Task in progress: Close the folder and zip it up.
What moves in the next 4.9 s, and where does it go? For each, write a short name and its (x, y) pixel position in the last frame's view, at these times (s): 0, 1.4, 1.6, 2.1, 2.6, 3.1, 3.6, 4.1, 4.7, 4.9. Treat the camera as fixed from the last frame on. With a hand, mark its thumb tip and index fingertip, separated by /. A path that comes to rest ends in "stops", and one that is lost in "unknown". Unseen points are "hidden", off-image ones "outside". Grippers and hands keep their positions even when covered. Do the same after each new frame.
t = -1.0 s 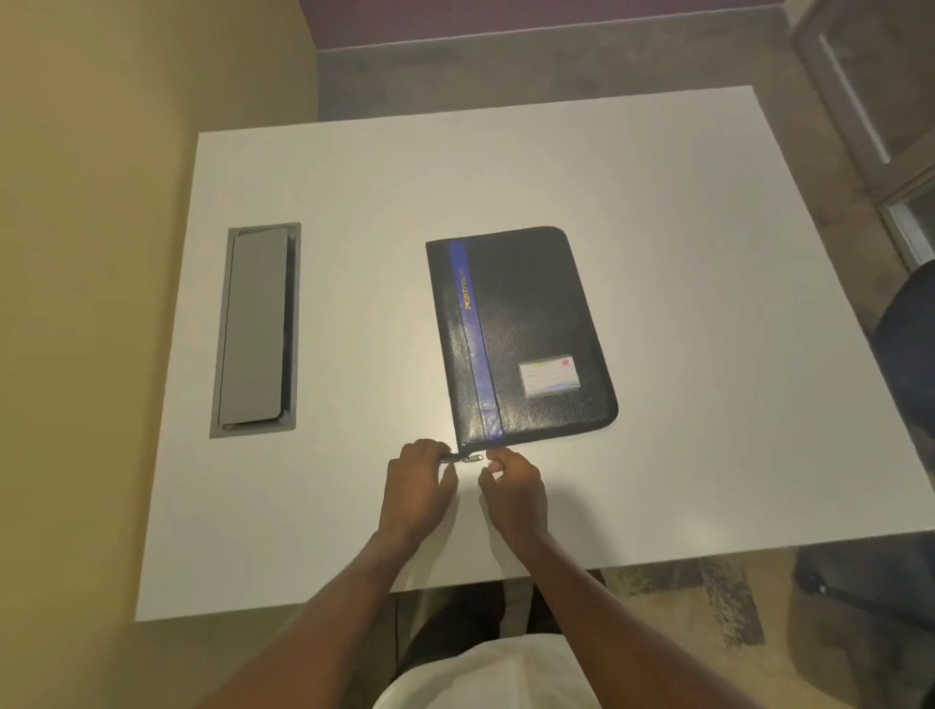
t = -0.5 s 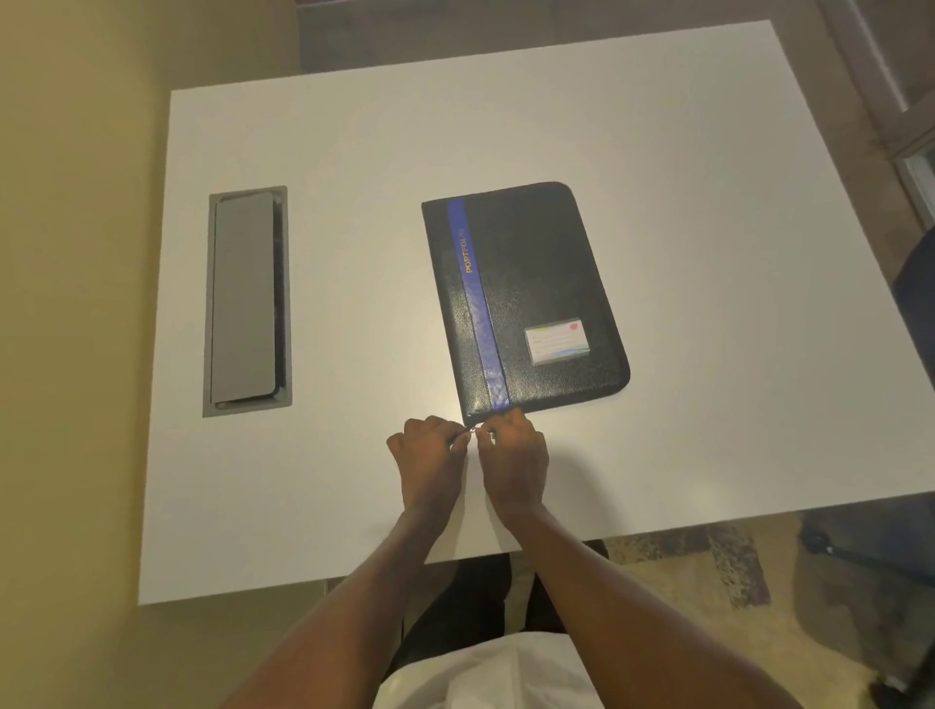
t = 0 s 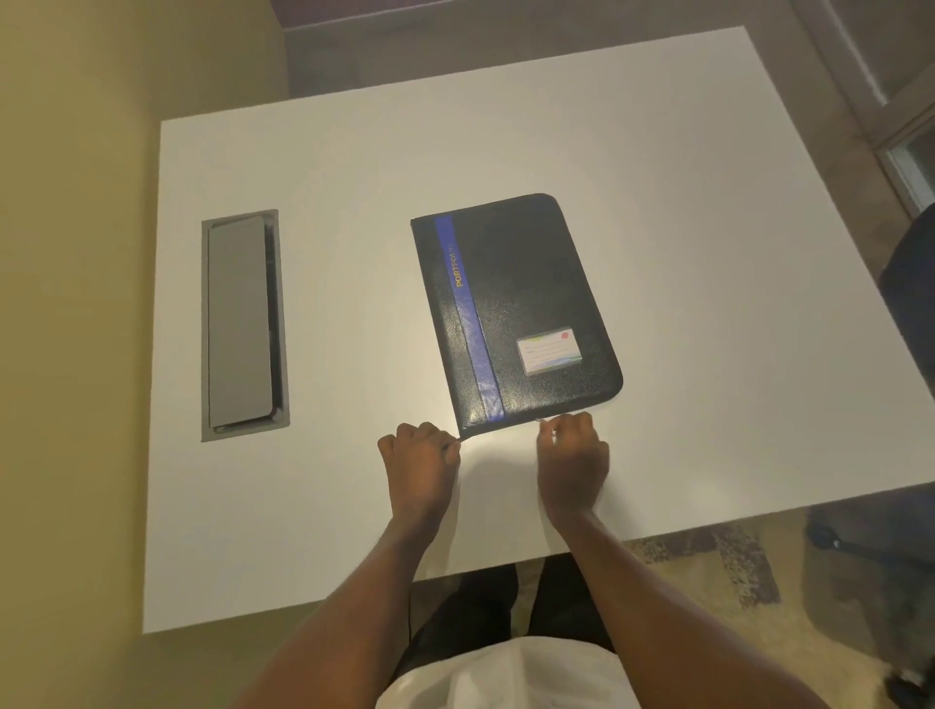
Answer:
left hand: (442, 443)/(452, 454) (593, 410)/(584, 342) (591, 406)/(577, 351) (581, 410)/(570, 364) (550, 275)/(531, 246) (517, 195)/(499, 199) (529, 193)/(520, 195) (541, 201)/(532, 202) (447, 228)/(420, 218) (447, 233)/(438, 224)
right hand: (560, 431)/(560, 440) (641, 368)/(640, 361) (625, 330)/(630, 329) (598, 269)/(605, 267) (601, 277)/(603, 280) (598, 273)/(600, 279) (585, 213)/(590, 215) (539, 182)/(540, 184) (509, 192)/(511, 189) (489, 194)/(490, 190)

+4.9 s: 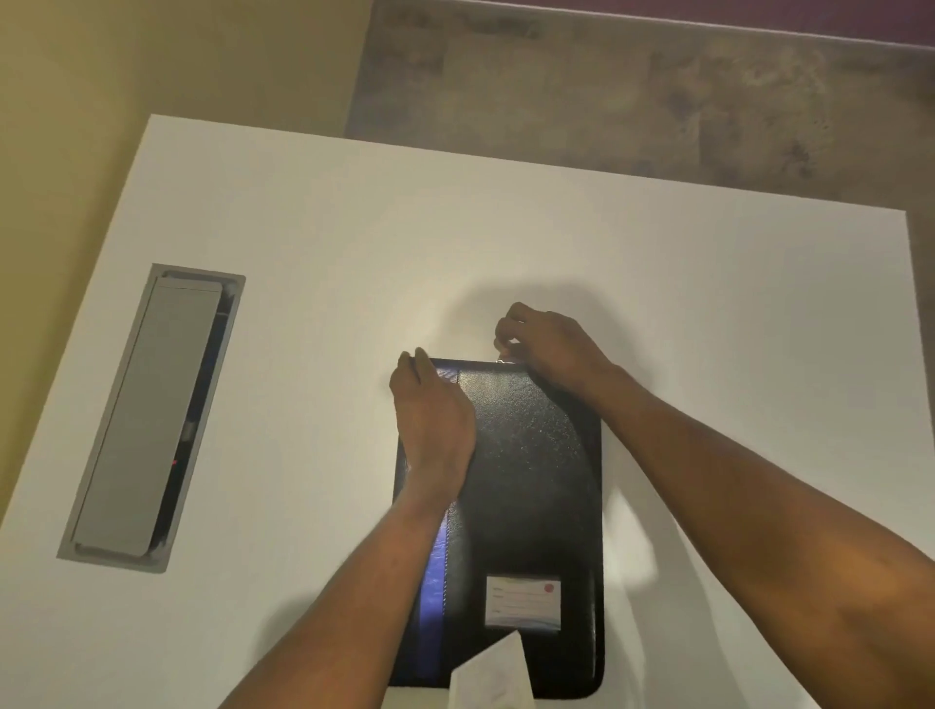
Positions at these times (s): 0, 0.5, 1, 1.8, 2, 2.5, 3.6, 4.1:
black portfolio folder with blue stripe: (500, 517) (505, 520) (500, 531) (502, 537) (503, 532) (472, 519) (363, 304) (358, 308)
left hand: (435, 390)/(431, 366) (451, 381)/(421, 341) (449, 420)/(450, 371) (437, 582)/(413, 546) (443, 562)/(406, 547) (412, 550)/(359, 514) (316, 327)/(274, 307) (303, 334)/(282, 314)
right hand: (506, 351)/(507, 349) (459, 345)/(456, 345) (506, 384)/(508, 343) (557, 613)/(598, 569) (561, 591)/(600, 571) (538, 562)/(583, 537) (418, 341)/(460, 323) (423, 347)/(450, 328)

